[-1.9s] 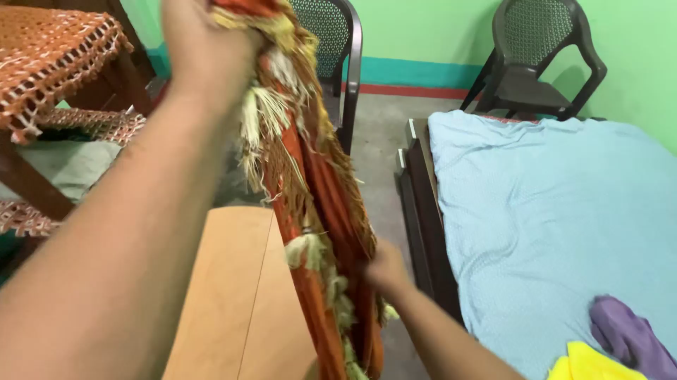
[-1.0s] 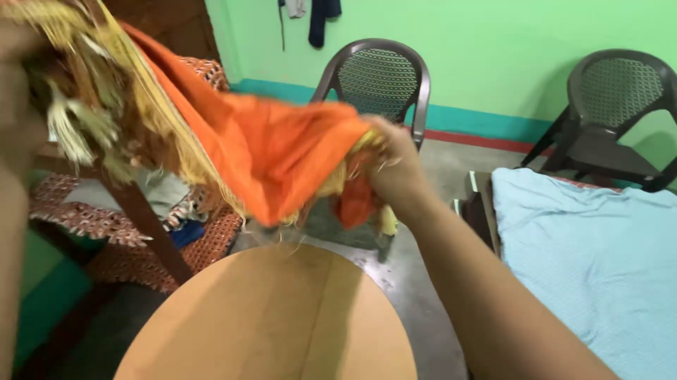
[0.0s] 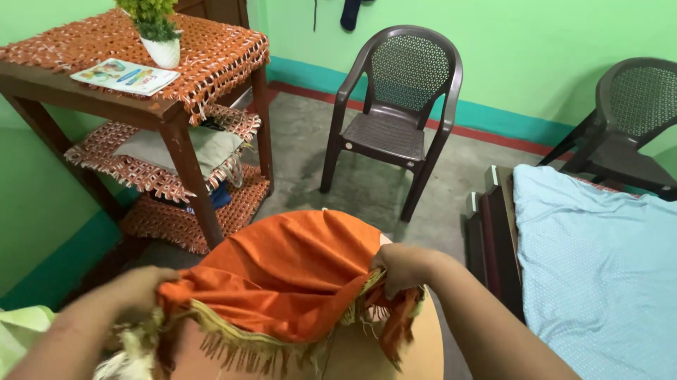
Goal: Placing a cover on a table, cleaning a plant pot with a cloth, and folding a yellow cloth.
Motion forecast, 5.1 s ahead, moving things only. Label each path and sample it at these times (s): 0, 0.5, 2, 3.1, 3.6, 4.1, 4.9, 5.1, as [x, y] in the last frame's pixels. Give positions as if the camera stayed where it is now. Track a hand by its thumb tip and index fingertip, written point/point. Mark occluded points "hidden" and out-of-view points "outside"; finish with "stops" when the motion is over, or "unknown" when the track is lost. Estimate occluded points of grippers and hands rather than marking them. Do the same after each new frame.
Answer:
orange fringed tablecloth: [286, 274] [276, 273] [329, 291] [303, 337] [310, 304] [311, 327] [307, 375] outside
left hand: [162, 306]/[184, 283] [369, 312]/[368, 248] outside outside outside/[282, 368] outside outside outside
right hand: [392, 297]/[374, 284] [379, 278]/[365, 261] [497, 334]/[496, 326] outside outside outside outside outside

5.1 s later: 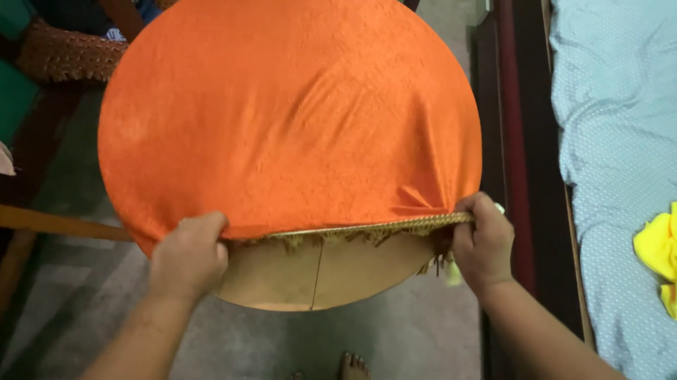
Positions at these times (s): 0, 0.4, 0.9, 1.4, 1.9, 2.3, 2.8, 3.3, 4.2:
orange fringed tablecloth: [291, 121] [295, 155] [299, 178] [295, 149] stops
left hand: [217, 243]/[220, 233] [246, 294]/[244, 286] [239, 366]/[239, 357] [264, 212]/[248, 178] [288, 233]/[257, 192] [279, 179]/[252, 142] [283, 208]/[256, 170] [281, 216]/[262, 177] [284, 209]/[263, 172]
right hand: [467, 216]/[464, 211] [473, 269]/[465, 271] [481, 317]/[468, 315] [386, 202]/[401, 170] [388, 209]/[403, 174] [373, 162]/[388, 135] [366, 196]/[381, 164] [374, 203]/[386, 171] [377, 199]/[388, 166]

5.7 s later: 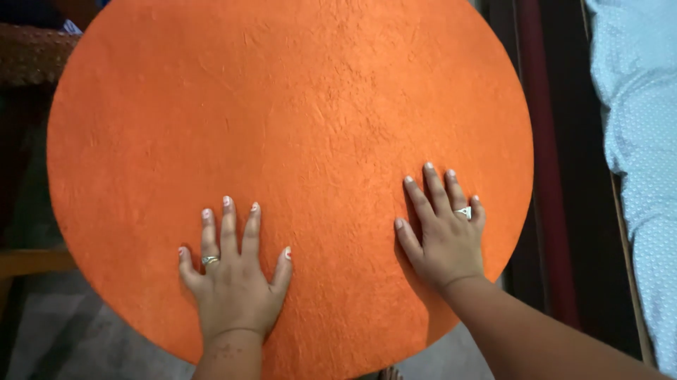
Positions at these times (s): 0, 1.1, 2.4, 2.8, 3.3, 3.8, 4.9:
right hand: [400, 222]/[409, 178] [408, 190]/[431, 147] [385, 51]/[410, 18] [408, 82]/[430, 52] [438, 93]/[460, 66] [444, 138]/[465, 110] [620, 275]/[635, 201]

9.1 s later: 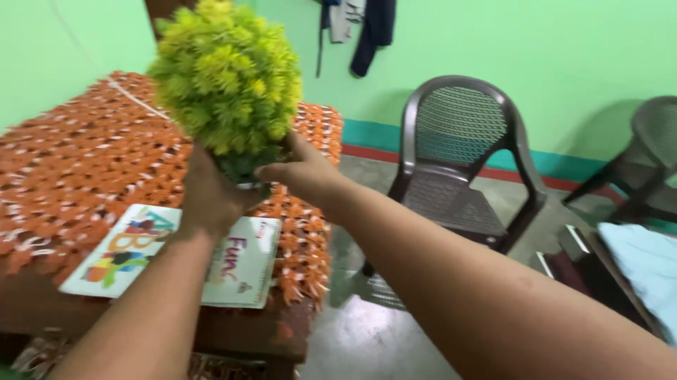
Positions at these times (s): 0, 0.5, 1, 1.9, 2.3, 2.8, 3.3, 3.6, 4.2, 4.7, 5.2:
artificial plant in white pot: [231, 97] [300, 131] outside hidden hidden hidden hidden hidden hidden hidden outside
left hand: [272, 185]/[235, 126] [421, 299]/[384, 217] unknown
right hand: [258, 170]/[268, 132] [421, 277]/[422, 190] unknown

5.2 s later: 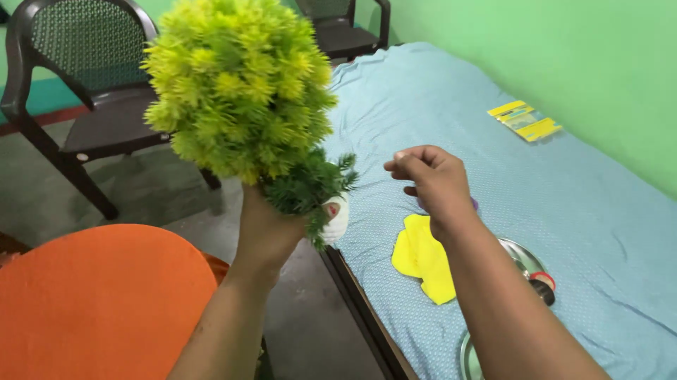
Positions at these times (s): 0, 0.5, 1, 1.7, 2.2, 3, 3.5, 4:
artificial plant in white pot: [254, 111] [383, 103] [369, 133] [355, 124] [350, 119] [352, 149] [332, 129] [266, 60]
yellow cloth: [423, 256] [423, 256] [423, 256] [423, 189] [445, 212] [410, 239] stops
purple cloth: [473, 205] [473, 205] [473, 205] [473, 205] [473, 205] [473, 205] [407, 174] [357, 167]
left hand: [335, 202]/[277, 153] [426, 155]/[395, 127] [406, 181]/[381, 157] [397, 167]/[360, 141] [397, 159]/[358, 136] [384, 180]/[359, 164] [375, 166]/[347, 149] [349, 104]/[300, 98]
right hand: [398, 156]/[396, 161] [434, 173]/[430, 172] [429, 262]/[428, 255] [445, 169]/[439, 164] [459, 167]/[461, 173] [425, 224]/[424, 214] [410, 156]/[414, 145] [357, 100]/[348, 77]

